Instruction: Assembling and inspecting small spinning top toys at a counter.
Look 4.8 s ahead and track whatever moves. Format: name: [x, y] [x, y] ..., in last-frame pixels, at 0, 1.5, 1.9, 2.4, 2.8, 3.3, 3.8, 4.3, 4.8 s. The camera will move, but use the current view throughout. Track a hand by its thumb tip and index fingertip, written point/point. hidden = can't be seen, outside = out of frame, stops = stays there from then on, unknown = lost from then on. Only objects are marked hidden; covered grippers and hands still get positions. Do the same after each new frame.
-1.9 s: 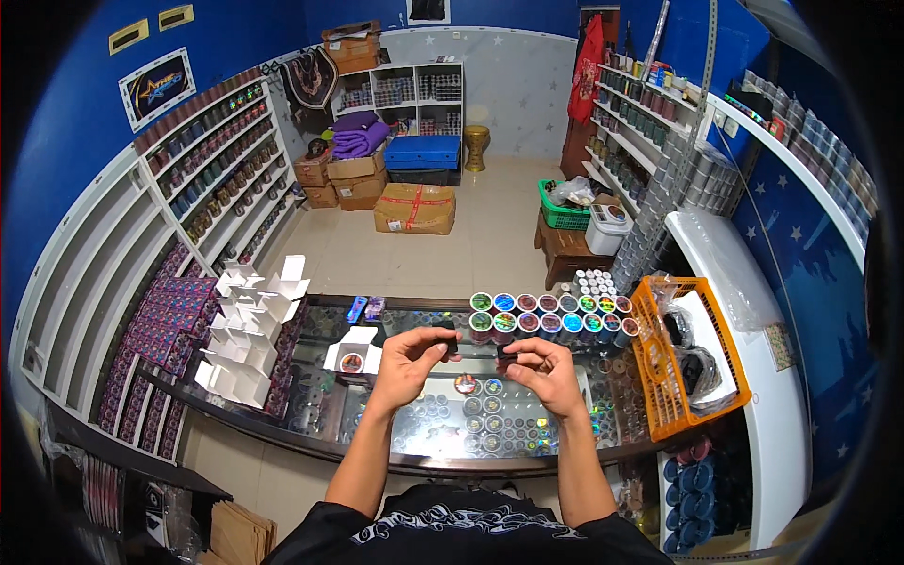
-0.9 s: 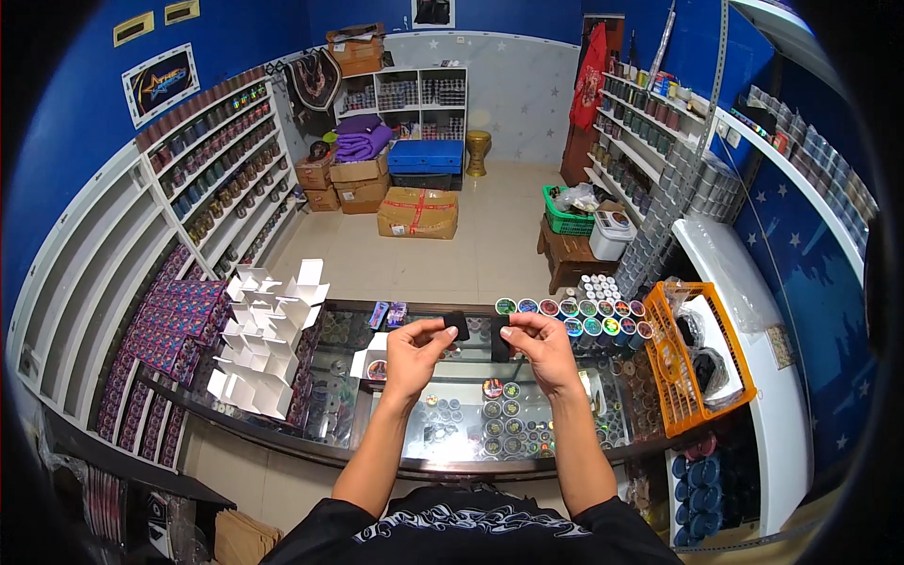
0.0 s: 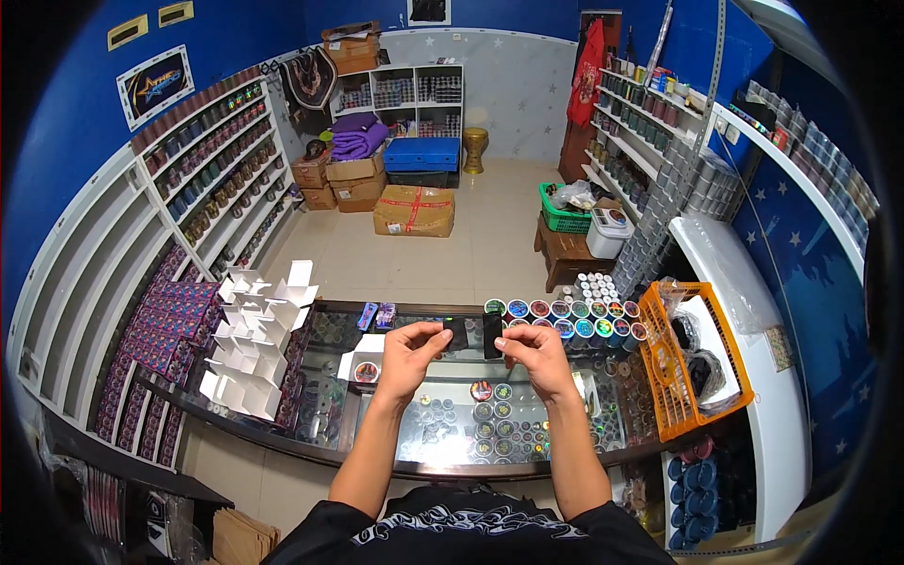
short black piece: [452, 335] [468, 351] [458, 350] [374, 344] [340, 342] [353, 350] [367, 356] [371, 358] [376, 357]
long black strip: [492, 335] [493, 353] [475, 352] [394, 344] [350, 345] [364, 351] [377, 356] [385, 359] [387, 358]
left hand: [449, 334]/[448, 330] [472, 353]/[470, 349] [458, 346]/[457, 348] [372, 335]/[376, 338] [339, 338]/[344, 341] [348, 355]/[351, 347] [362, 360]/[361, 355] [368, 361]/[368, 356] [370, 360]/[369, 357]
right hand: [497, 343]/[498, 339] [485, 360]/[484, 349] [476, 348]/[474, 344] [384, 340]/[384, 339] [349, 340]/[351, 340] [368, 357]/[369, 350] [385, 361]/[386, 355] stops

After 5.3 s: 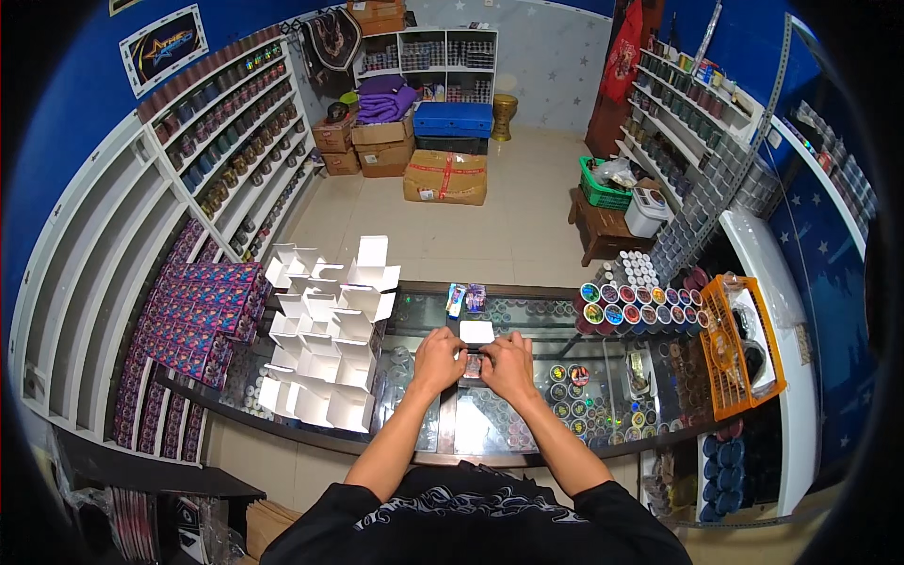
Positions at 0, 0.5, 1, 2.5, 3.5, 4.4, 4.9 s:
left hand: [465, 351]/[463, 346] [464, 353]/[464, 349] [463, 352]/[463, 347] [460, 358]/[457, 353] [443, 351]/[443, 349] [433, 349]/[434, 347] [457, 343]/[459, 318]
right hand: [486, 359]/[485, 351] [480, 357]/[477, 351] [485, 356]/[481, 350] [488, 361]/[488, 353] [490, 326]/[489, 322] [470, 301]/[471, 296] [505, 345]/[503, 332]

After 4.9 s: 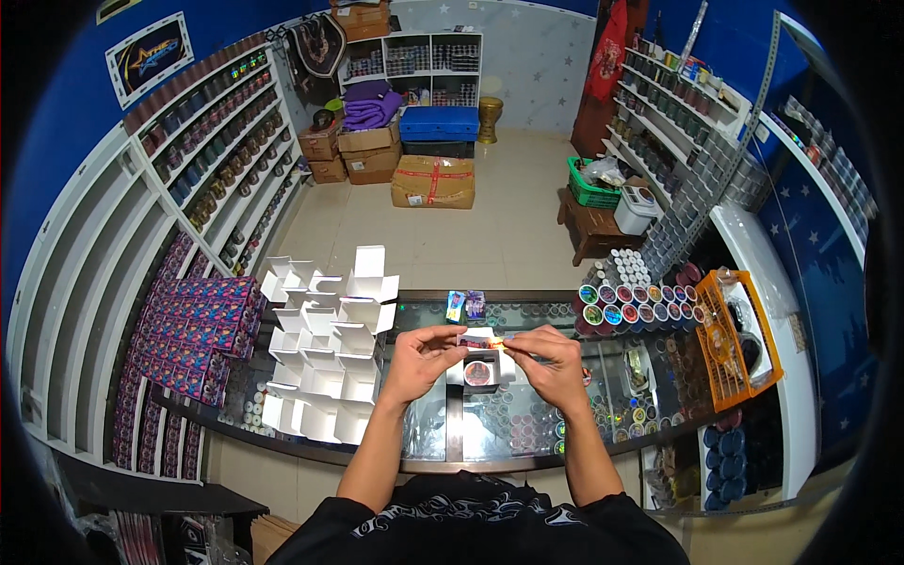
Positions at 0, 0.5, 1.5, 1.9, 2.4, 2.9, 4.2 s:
holographic sticker strip: [483, 342] [491, 355] [490, 361] [489, 352] [488, 346] [492, 346] hidden
left hand: [463, 353]/[463, 328] [468, 373]/[469, 345] [465, 376]/[463, 350] [467, 370]/[463, 347] [470, 363]/[466, 348] [463, 373]/[461, 364] [460, 375]/[458, 366]
right hand: [511, 353]/[509, 341] [514, 368]/[518, 339] [527, 377]/[532, 341] [522, 357]/[518, 345] [512, 345]/[512, 340] [508, 347]/[507, 342] [504, 341]/[503, 336]

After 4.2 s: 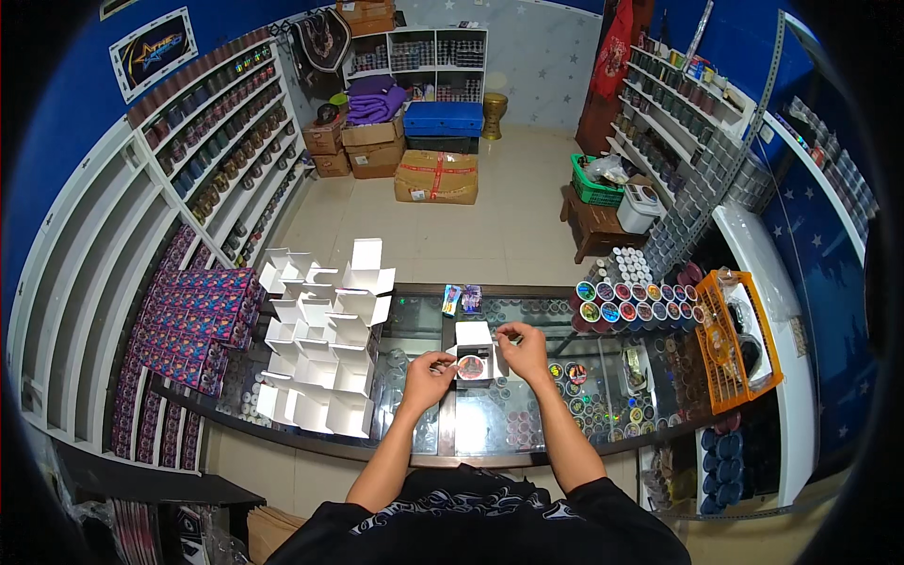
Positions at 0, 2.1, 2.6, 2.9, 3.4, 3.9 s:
purple printed card: hidden [481, 347] [480, 355] [481, 355] [482, 366] [475, 369]
left hand: [456, 368]/[454, 359] [464, 362]/[463, 325] [461, 377]/[457, 334] [461, 375]/[457, 336] [468, 385]/[465, 350] [465, 383]/[460, 355]
right hand: [500, 335]/[500, 331] [505, 367]/[502, 333] [504, 377]/[509, 338] [508, 378]/[512, 337] [495, 381]/[495, 349] [483, 361]/[478, 355]

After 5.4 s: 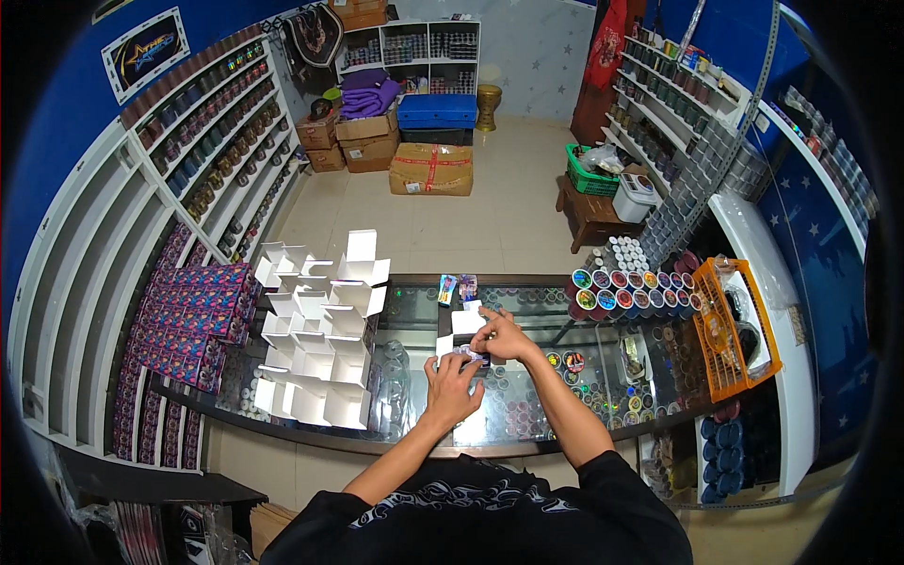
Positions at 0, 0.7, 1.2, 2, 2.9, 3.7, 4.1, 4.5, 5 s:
round printed disc with black rim: [573, 360] [573, 360] [573, 360] [573, 360] [573, 360] [573, 360] [574, 362] [555, 366] [515, 356]
left hand: [480, 384]/[480, 364] [484, 387]/[481, 364] [486, 387]/[482, 365] [459, 382]/[456, 369] [455, 374]/[457, 359] [433, 377]/[435, 368] [430, 378]/[431, 368] [432, 382]/[435, 372] [481, 367]/[482, 357]
right hand: [474, 350]/[470, 344] [474, 353]/[471, 348] [484, 347]/[481, 341] [496, 379]/[487, 365] [508, 345]/[501, 339] [584, 372]/[592, 359] [570, 374]/[579, 353] [548, 381]/[558, 364] [505, 374]/[518, 343]

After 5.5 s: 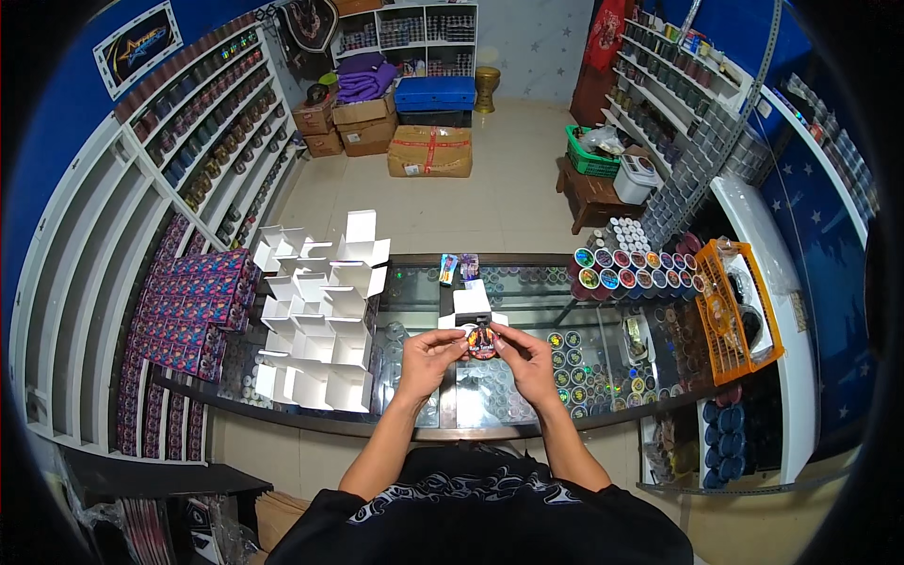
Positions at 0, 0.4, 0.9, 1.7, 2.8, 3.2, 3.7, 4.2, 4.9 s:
round printed disc with black rim: [482, 340] [476, 343] [472, 349] [475, 325] [484, 310] [486, 308] [484, 307] [486, 302] [499, 303]
left hand: [465, 343]/[466, 333] [461, 343]/[463, 331] [455, 342]/[466, 335] [459, 331]/[458, 313] [475, 327]/[472, 309] [467, 318]/[467, 304] [465, 315]/[466, 300] [468, 314]/[470, 304] [487, 329]/[485, 313]
right hand: [493, 347]/[493, 323] [496, 338]/[489, 318] [492, 340]/[482, 325] [495, 319]/[492, 312] [490, 311]/[491, 303] [496, 309]/[493, 305] [497, 307]/[493, 304] [502, 319]/[493, 300] [504, 315]/[500, 297]

